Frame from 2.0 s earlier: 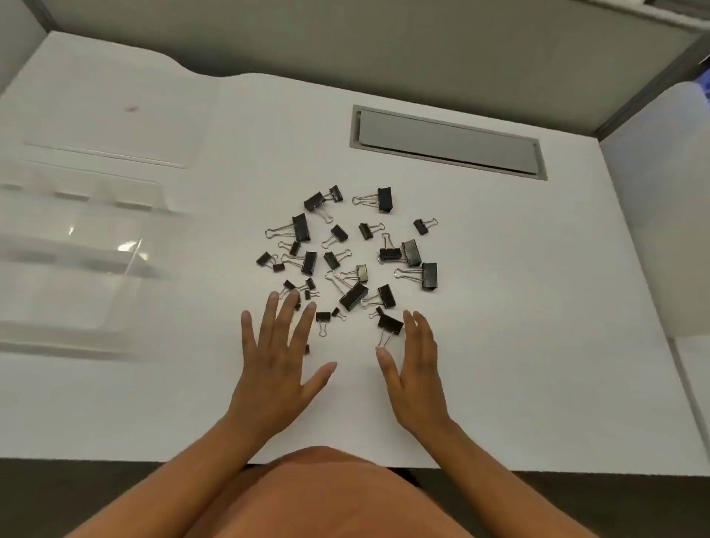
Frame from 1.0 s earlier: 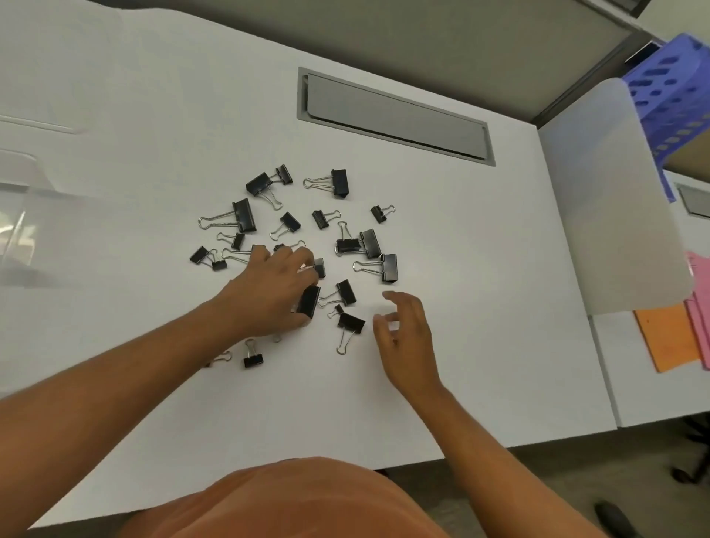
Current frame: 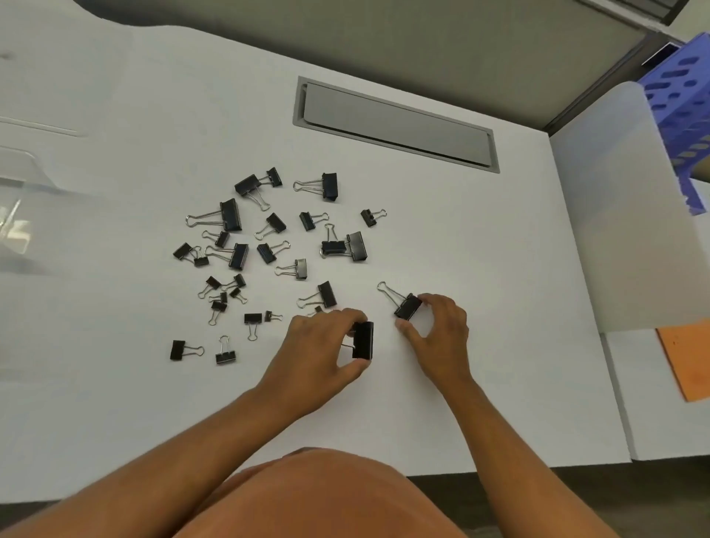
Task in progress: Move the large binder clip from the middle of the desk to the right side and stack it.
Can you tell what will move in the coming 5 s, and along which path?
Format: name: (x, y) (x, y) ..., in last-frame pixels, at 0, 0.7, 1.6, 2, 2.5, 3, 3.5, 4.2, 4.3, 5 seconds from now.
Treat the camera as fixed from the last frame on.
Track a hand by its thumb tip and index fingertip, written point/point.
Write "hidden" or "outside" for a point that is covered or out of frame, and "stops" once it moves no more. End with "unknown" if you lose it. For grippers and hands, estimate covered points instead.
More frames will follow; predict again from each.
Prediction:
large black binder clip: (363, 341) (456, 284) (466, 281) (467, 282) (469, 282) (469, 255) (479, 261) stops
large black binder clip: (408, 307) (470, 263) (470, 263) (470, 263) (473, 259) (484, 247) (490, 250) (499, 254) stops
large black binder clip: (356, 246) (356, 246) (366, 250) (486, 303) (483, 307) (479, 269) (499, 251) stops
large black binder clip: (330, 186) (330, 186) (330, 186) (330, 186) (330, 186) (330, 186) (330, 186) (324, 189) (325, 188) (349, 256)
large black binder clip: (231, 215) (231, 215) (231, 215) (231, 215) (231, 215) (231, 215) (231, 215) (231, 215) (231, 215) (274, 210)
left hand: (367, 354)/(364, 318) (446, 298)/(450, 272) (371, 265)/(362, 236) (481, 313)/(489, 287) (459, 320)/(443, 298) (434, 335)/(411, 304) (425, 337)/(413, 308) (226, 280)/(225, 265) (219, 253)/(214, 235) (290, 223)/(274, 193)
right hand: (400, 320)/(419, 300) (490, 271)/(497, 254) (496, 269)/(494, 257) (510, 267)/(498, 256) (462, 300)/(470, 261) (467, 261)/(468, 242) (480, 269)/(486, 247) (332, 197)/(315, 179) (331, 195)/(317, 175) (353, 248)/(343, 246)

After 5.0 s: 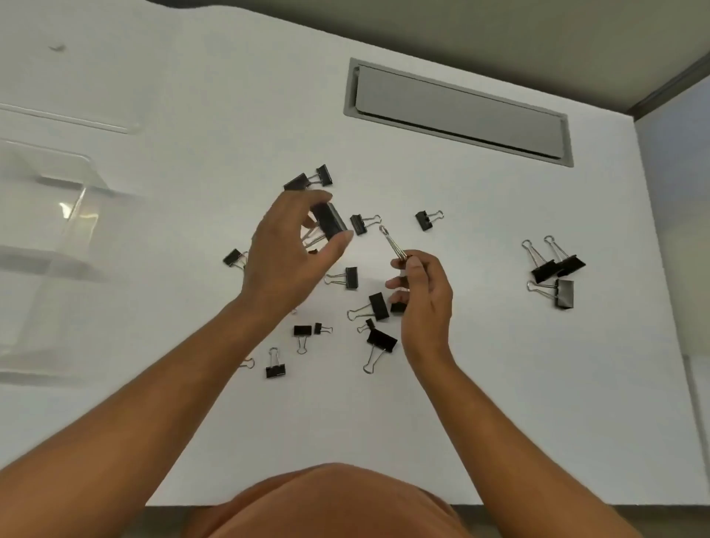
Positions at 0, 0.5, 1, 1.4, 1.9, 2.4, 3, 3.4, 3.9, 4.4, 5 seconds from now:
large black binder clip: (569, 266) (569, 266) (569, 266) (571, 262) (562, 228) (570, 229) (579, 231) stops
large black binder clip: (407, 270) (539, 327) (574, 284) (553, 277) (544, 240) (569, 241) stops
large black binder clip: (330, 220) (475, 338) (551, 274) (538, 271) (534, 231) stops
medium black binder clip: (382, 341) (382, 341) (382, 341) (382, 341) (382, 341) (382, 341) (382, 341) (371, 361) (315, 352) (272, 337) (245, 334)
medium black binder clip: (378, 306) (378, 306) (378, 306) (378, 306) (378, 306) (378, 306) (378, 306) (376, 305) (330, 332) (262, 310) (234, 303)
medium black binder clip: (287, 264) (287, 264) (287, 264) (287, 264) (287, 264) (287, 264) (287, 264) (287, 264) (287, 264) (287, 264) (342, 265)
left hand: (347, 236)/(330, 201) (492, 355)/(485, 319) (576, 269)/(537, 268) (520, 290)/(514, 268) (506, 288)/(492, 258) (510, 290)/(495, 267) (399, 356)/(375, 331) (378, 370)/(374, 349) (343, 337)/(342, 320) (275, 314)/(272, 296) (248, 307)/(238, 283)
right hand: (414, 262)/(401, 259) (536, 327)/(539, 316) (573, 291)/(585, 272) (534, 292)/(557, 248) (533, 239)/(546, 220) (578, 242)/(578, 225) (446, 347)/(445, 328) (384, 318)/(377, 282) (352, 337)/(346, 328) (304, 283)/(298, 267) (322, 257)/(322, 261)

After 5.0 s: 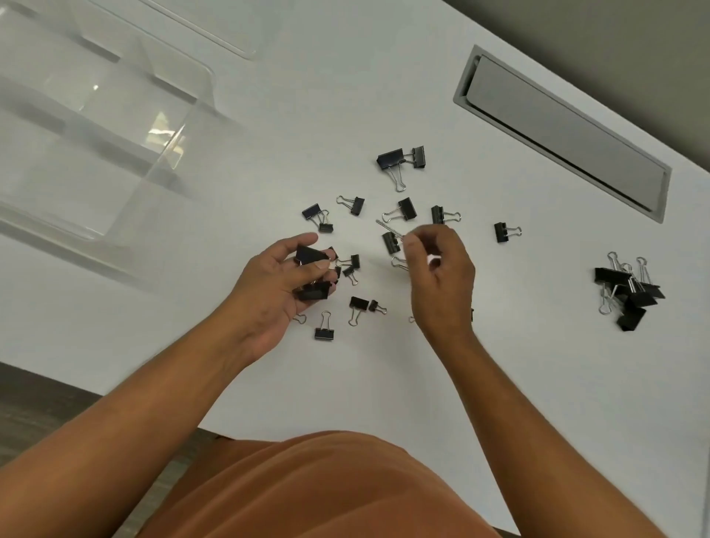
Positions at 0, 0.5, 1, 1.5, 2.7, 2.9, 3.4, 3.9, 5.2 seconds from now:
medium black binder clip: (313, 291) (381, 345) (503, 388) (558, 373) (543, 367) (528, 355) (596, 386) hidden hidden
medium black binder clip: (311, 257) (388, 301) (519, 353) (574, 349) (570, 341) hidden hidden hidden hidden
medium black binder clip: (427, 253) (442, 340) (534, 380) (573, 373) hidden hidden hidden hidden hidden
medium black binder clip: (459, 311) (459, 311) (459, 311) (459, 311) (518, 326) (513, 318) hidden hidden hidden
medium black binder clip: (390, 159) (390, 159) (390, 159) (390, 159) (390, 159) (390, 159) (390, 159) (390, 159) (515, 342)
left hand: (326, 265)/(318, 239) (409, 321)/(402, 282) (502, 368)/(527, 327) (553, 356)/(563, 328) (523, 363)/(528, 333) (512, 356)/(518, 323) (508, 357)/(511, 328) (524, 375)/(532, 339) (499, 358)/(496, 346)
right hand: (412, 239)/(408, 243) (441, 345)/(440, 320) (527, 381)/(541, 357) (587, 396)/(596, 358) (542, 375)/(559, 326) (530, 358)/(535, 322) (596, 383)/(613, 357) (592, 398)/(618, 371) (508, 335)/(515, 318)

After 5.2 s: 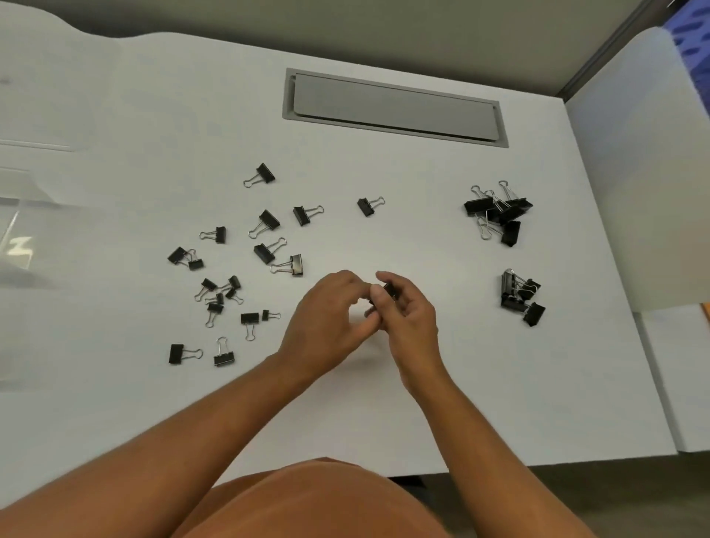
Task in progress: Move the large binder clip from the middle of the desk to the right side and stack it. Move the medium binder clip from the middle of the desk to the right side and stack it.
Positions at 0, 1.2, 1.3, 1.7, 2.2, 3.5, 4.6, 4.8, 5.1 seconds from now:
medium black binder clip: (388, 292) (507, 283) (516, 283) (543, 254) (544, 261) hidden hidden hidden hidden
small black binder clip: (265, 173) (265, 173) (265, 173) (265, 173) (265, 173) (264, 173) (347, 224) stops
small black binder clip: (301, 215) (301, 215) (301, 215) (301, 215) (301, 215) (303, 209) (353, 227) (362, 231) (362, 231)
left hand: (378, 311)/(372, 302) (425, 333)/(425, 306) (425, 332)/(425, 306) (424, 333)/(425, 307) (425, 335)/(427, 307) (256, 188)/(252, 162) (174, 291)/(182, 281) (126, 302)/(133, 283) (120, 302)/(127, 281)
right hand: (375, 288)/(380, 272) (501, 296)/(502, 273) (515, 291)/(513, 274) (539, 255)/(540, 245) (541, 260)/(557, 233) (304, 228)/(301, 219) (336, 223)/(335, 211) (284, 278)/(288, 256) (287, 269)/(285, 263)

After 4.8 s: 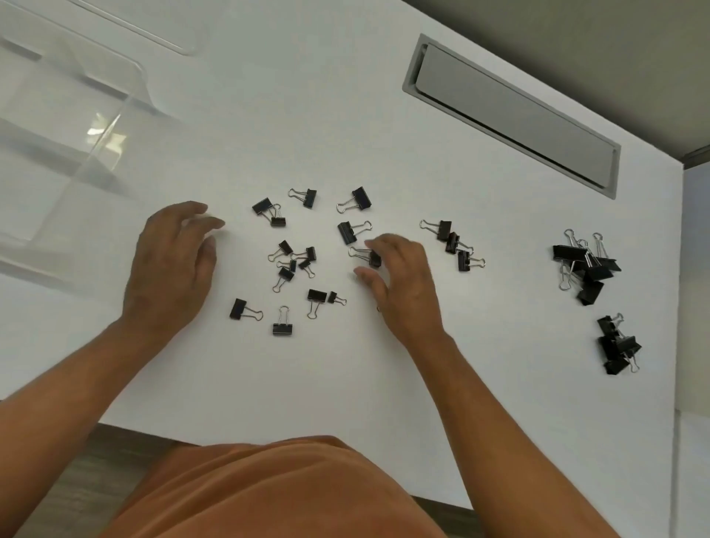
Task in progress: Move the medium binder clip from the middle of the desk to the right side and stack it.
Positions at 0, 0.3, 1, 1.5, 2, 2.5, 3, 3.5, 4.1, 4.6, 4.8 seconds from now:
left hand: (204, 241)/(216, 223) (198, 238)/(210, 219) (199, 241)/(211, 219) (197, 243)/(210, 220) (197, 241)/(209, 219) (263, 276)/(277, 261) (386, 346)/(387, 334) (386, 345)/(381, 329) (384, 343)/(380, 330) (363, 356)/(369, 347) (305, 384)/(300, 368)
right hand: (363, 267)/(372, 245) (369, 259)/(369, 253) (351, 237)/(343, 217) (353, 209)/(347, 197) (386, 228)/(388, 226) (435, 241)/(433, 222) (466, 280)/(476, 248) (434, 250)/(428, 229) (493, 239)/(496, 216) (406, 301)/(403, 283) (424, 292)/(416, 283)

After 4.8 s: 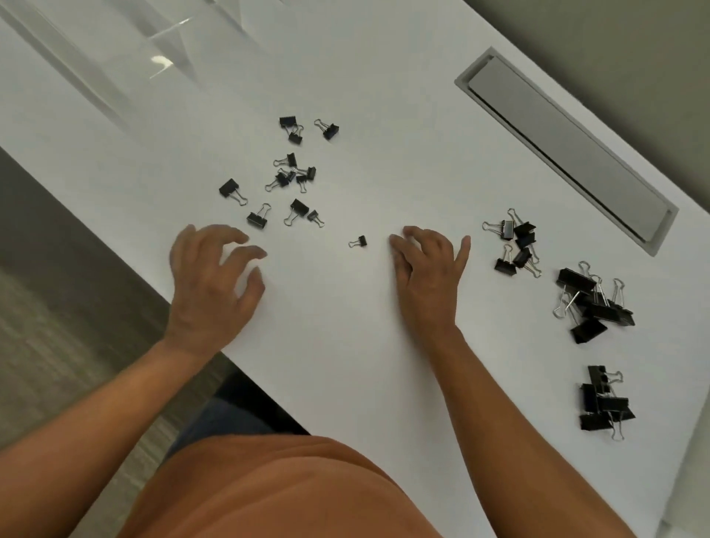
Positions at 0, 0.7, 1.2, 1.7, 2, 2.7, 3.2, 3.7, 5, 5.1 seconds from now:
tiny black binder clip: (363, 241) (363, 241) (363, 241) (302, 247) (261, 235) (261, 235) (261, 235) (261, 235) (280, 246) (295, 252)
tiny black binder clip: (313, 215) (313, 215) (313, 215) (313, 215) (313, 215) (313, 215) (313, 215) (313, 215) (306, 263) (319, 264)
tiny black binder clip: hidden (300, 179) (300, 179) (300, 179) (300, 179) (300, 179) (301, 187) (293, 255) (299, 258) (313, 260)
right hand: (401, 250)/(398, 241) (469, 265)/(471, 250) (446, 230)/(449, 219) (313, 254)/(307, 247) (306, 229)/(315, 205) (324, 234)/(314, 229) (327, 204)/(309, 180) (331, 246)/(317, 229) (296, 272)/(287, 261) (310, 272)/(300, 265)

